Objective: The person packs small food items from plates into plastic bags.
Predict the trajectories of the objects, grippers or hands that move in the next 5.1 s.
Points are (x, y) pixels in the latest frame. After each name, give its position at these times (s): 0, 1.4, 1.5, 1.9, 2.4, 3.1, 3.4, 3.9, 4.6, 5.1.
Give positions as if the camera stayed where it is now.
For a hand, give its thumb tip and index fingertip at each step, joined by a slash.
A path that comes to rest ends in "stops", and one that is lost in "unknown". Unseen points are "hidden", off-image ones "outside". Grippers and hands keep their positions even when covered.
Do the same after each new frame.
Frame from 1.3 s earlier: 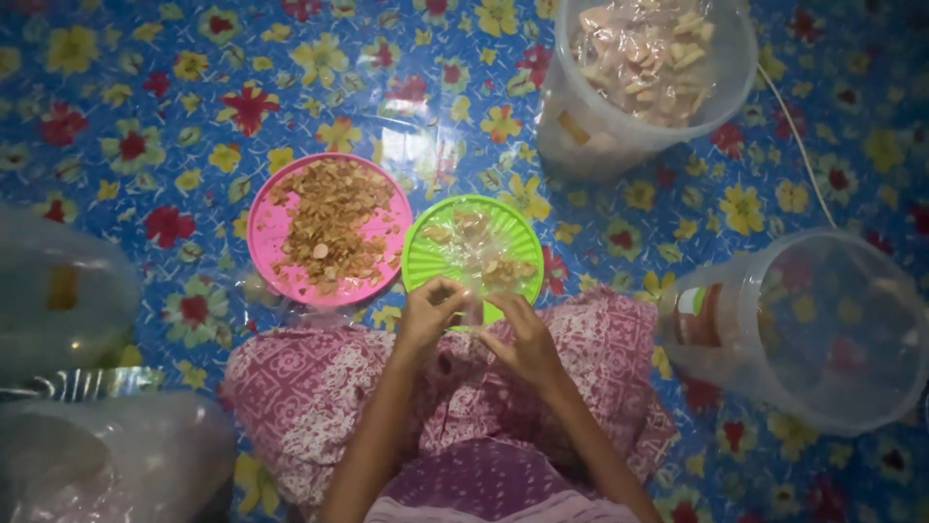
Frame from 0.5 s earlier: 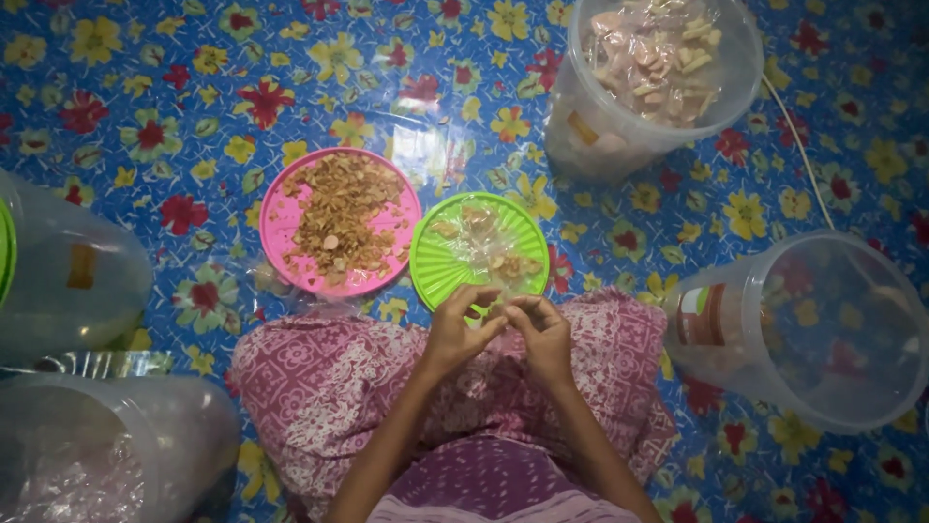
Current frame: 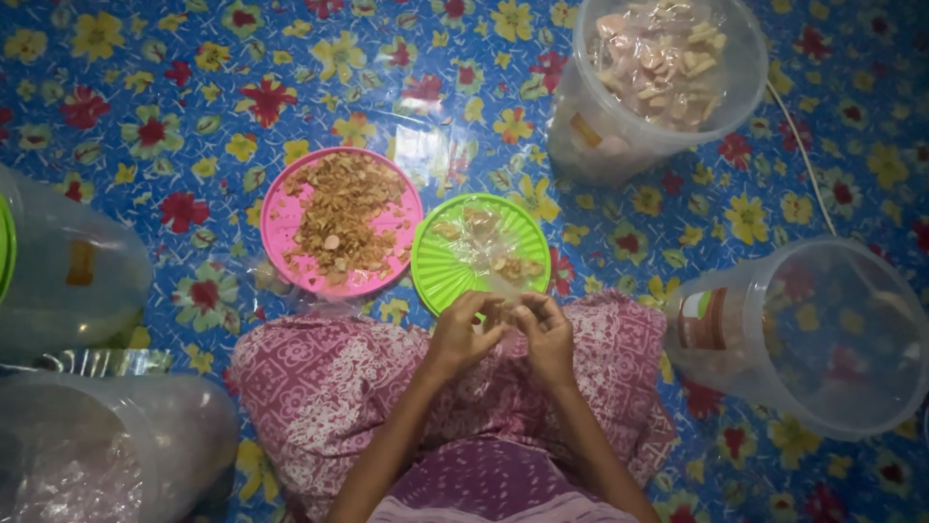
small clear plastic bag of snacks: (502, 312) (502, 324) (503, 326) (502, 327) (503, 330) (502, 323) (507, 322) (654, 298) hidden hidden
left hand: (506, 328)/(502, 299) (502, 318)/(500, 317) (504, 320)/(502, 319) (500, 321)/(495, 324) (491, 323)/(479, 328) (493, 317)/(483, 324) (496, 315)/(486, 322) (467, 308)/(472, 300) (443, 313)/(444, 309) (439, 212)/(442, 209)
right hand: (518, 307)/(521, 297) (512, 324)/(512, 319) (514, 324)/(516, 322) (512, 329)/(518, 327) (517, 333)/(527, 333) (513, 330)/(520, 327) (522, 326)/(524, 325) (676, 309)/(677, 311) (724, 330)/(722, 315) (595, 314)/(604, 302)

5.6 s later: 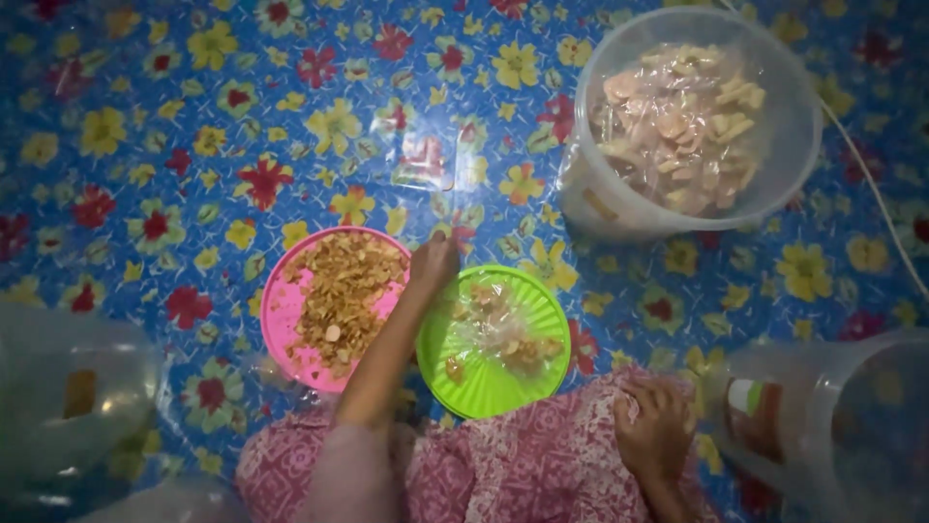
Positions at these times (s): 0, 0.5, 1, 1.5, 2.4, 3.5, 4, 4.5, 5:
small clear plastic bag of snacks: (485, 299) (485, 299) (485, 299) (485, 299) (485, 299) (492, 310) (488, 340) (476, 334) (475, 332)
left hand: (451, 248)/(453, 239) (447, 184)/(448, 177) (437, 204)/(439, 202) (343, 301)/(335, 286) (508, 344)/(498, 325) (488, 324)/(489, 324) (464, 326)/(465, 327) (458, 340)/(437, 314) (461, 334)/(456, 326)
right hand: (620, 401)/(623, 387) (619, 397)/(623, 382) (619, 396)/(621, 382) (619, 398)/(619, 386) (602, 428)/(608, 406) (545, 452)/(544, 441) (535, 440)/(540, 437) stops

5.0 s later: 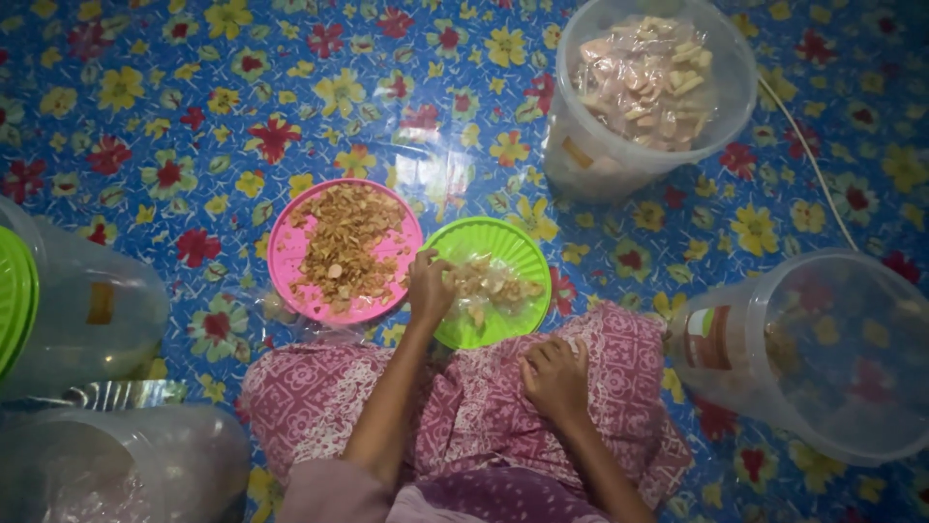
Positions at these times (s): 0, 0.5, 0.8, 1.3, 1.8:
small clear plastic bag of snacks: (467, 276) (486, 282) (505, 308) stops
left hand: (455, 276)/(450, 268) (481, 274)/(482, 273) (505, 310)/(504, 307) (487, 316)/(488, 304) (497, 322)/(498, 298)
right hand: (522, 360)/(525, 358) (526, 356)/(530, 345) (518, 315)/(536, 279) (532, 302)/(536, 302) (534, 318)/(531, 320)

